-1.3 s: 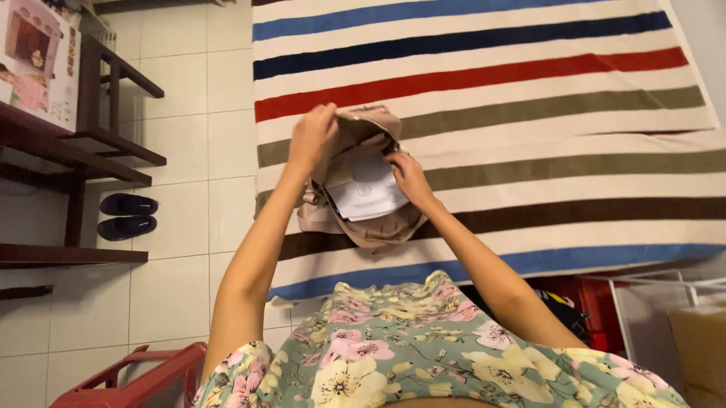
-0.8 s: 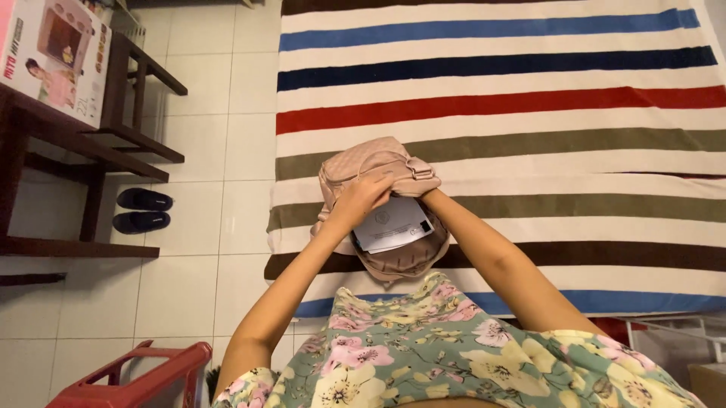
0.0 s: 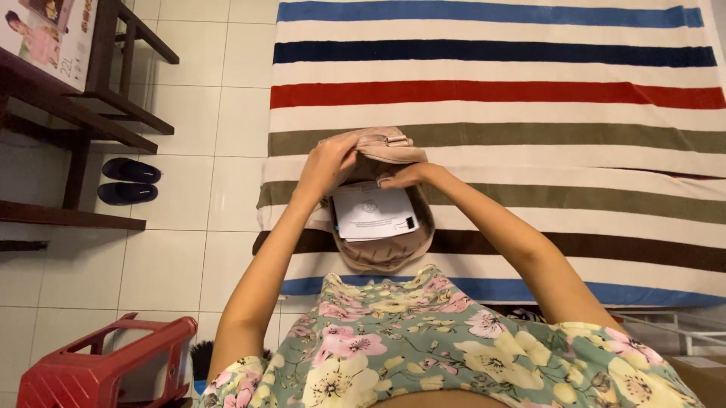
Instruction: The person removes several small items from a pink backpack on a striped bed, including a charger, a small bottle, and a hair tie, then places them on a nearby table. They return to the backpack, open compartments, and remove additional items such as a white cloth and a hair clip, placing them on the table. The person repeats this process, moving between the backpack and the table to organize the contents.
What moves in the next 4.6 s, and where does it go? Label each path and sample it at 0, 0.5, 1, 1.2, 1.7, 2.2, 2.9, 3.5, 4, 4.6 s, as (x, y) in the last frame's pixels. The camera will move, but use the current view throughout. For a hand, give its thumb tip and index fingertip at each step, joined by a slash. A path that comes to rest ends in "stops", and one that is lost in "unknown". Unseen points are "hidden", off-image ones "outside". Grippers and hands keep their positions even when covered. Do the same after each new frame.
pink backpack: (378, 201) (375, 201) (374, 200) (375, 200) (370, 200) (381, 191) (396, 177) stops
folded pink cloth pouch: hidden (403, 177) (428, 189) (420, 195) (441, 200) (360, 218) (120, 324) outside outside outside
left hand: (357, 151)/(359, 146) (354, 143)/(353, 143) (358, 139)/(353, 143) (357, 140)/(352, 144) (377, 203)/(382, 195) (349, 254)/(341, 242) (74, 342)/(85, 324) outside outside outside
right hand: (387, 193)/(394, 184) (411, 183)/(403, 173) (439, 186)/(425, 180) (424, 188)/(416, 188) (445, 204)/(442, 195) (363, 221)/(357, 209) (120, 323)/(130, 310) outside outside outside

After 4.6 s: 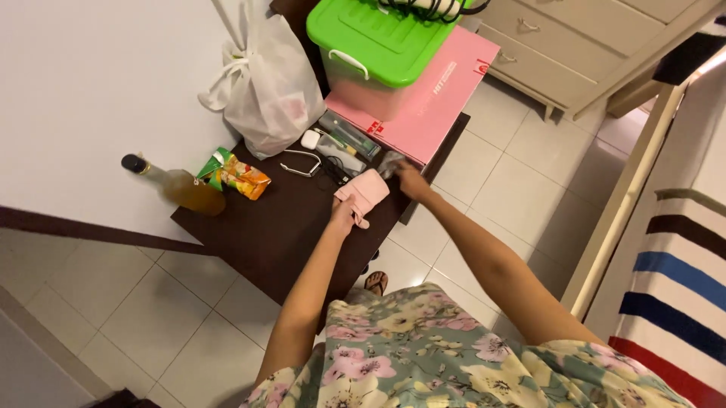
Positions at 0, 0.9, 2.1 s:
folded pink cloth pouch: (363, 193) (392, 172) hidden
left hand: (353, 192)/(341, 187) (418, 175)/(410, 167) outside
right hand: (398, 175)/(389, 174) (458, 182)/(447, 169) outside

